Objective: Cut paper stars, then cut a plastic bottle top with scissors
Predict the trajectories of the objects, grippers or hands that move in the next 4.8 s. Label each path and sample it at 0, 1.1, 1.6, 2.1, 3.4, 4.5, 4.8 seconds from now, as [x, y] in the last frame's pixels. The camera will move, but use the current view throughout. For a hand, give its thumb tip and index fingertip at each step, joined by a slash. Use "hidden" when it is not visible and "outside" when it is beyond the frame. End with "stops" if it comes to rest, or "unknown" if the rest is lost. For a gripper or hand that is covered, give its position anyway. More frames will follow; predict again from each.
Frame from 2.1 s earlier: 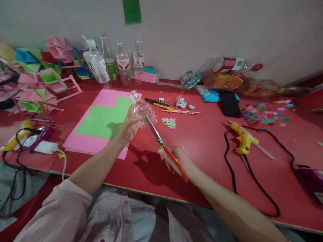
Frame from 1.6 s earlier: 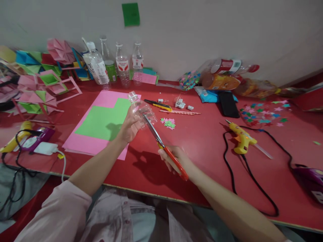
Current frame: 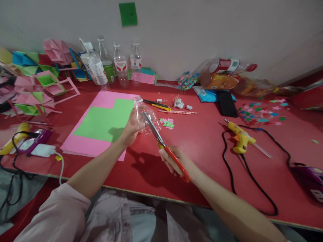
clear plastic bottle top: [146, 116] [149, 118] [148, 119] [148, 118] [135, 107] [139, 110] [139, 110]
left hand: [146, 124]/[144, 107] [151, 129]/[147, 110] [149, 130]/[147, 110] [151, 127]/[144, 112] [135, 106]/[135, 103] [143, 113]/[139, 108] [143, 113]/[139, 106]
right hand: [155, 147]/[164, 158] [157, 145]/[165, 158] [154, 145]/[164, 157] [158, 144]/[163, 157] [155, 152]/[171, 156] [158, 148]/[166, 157] [159, 147]/[166, 157]

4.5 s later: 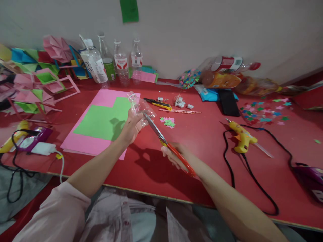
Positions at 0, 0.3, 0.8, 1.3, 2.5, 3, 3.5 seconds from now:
left hand: [144, 112]/[140, 107] [144, 112]/[140, 104] [144, 112]/[139, 104] [143, 112]/[138, 101] [136, 105]/[134, 95] [136, 105]/[134, 96] [139, 109]/[135, 97]

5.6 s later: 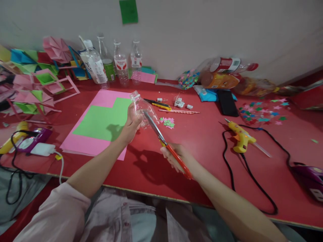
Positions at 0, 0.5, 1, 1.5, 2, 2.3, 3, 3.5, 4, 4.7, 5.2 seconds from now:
clear plastic bottle top: hidden [146, 112] [146, 112] [147, 114] [147, 114] [149, 116] [148, 115] [149, 116] [136, 109] stops

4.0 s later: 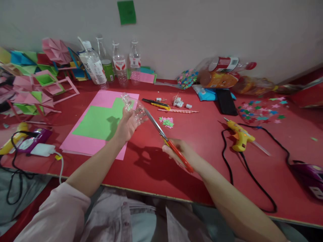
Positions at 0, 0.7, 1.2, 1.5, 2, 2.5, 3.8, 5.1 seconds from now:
left hand: [133, 106]/[133, 99] [138, 109]/[134, 102] stops
right hand: [158, 147]/[172, 151] [157, 145]/[167, 152] [158, 146]/[165, 155] [156, 147]/[164, 155] [157, 145]/[165, 154] [157, 144]/[167, 154] stops

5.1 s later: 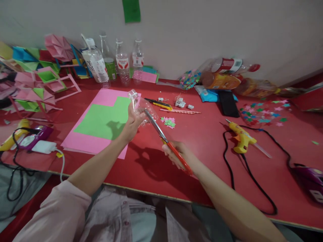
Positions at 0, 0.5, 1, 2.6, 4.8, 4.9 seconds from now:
clear plastic bottle top: [141, 108] [144, 110] [143, 109] [148, 113] hidden [138, 107]
left hand: [145, 113]/[136, 97] [147, 115]/[139, 98] [148, 115]/[138, 98] [153, 121]/[144, 100] unknown

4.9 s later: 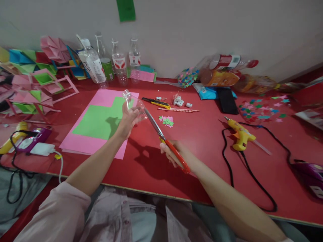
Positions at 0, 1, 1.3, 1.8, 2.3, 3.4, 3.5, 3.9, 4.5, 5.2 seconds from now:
left hand: [141, 109]/[133, 98] [131, 109]/[127, 99] [133, 105]/[130, 103] [138, 108]/[134, 105] [137, 108]/[133, 103] [137, 109]/[132, 101] [138, 109]/[133, 102] [138, 109]/[132, 99] [141, 111]/[134, 103] [141, 111]/[134, 103]
right hand: [157, 142]/[164, 152] [154, 150]/[172, 153] [155, 148]/[171, 152] [157, 147]/[165, 154] [156, 146]/[165, 154] [155, 146]/[166, 154] [155, 147]/[165, 154] [155, 145]/[165, 154] stops

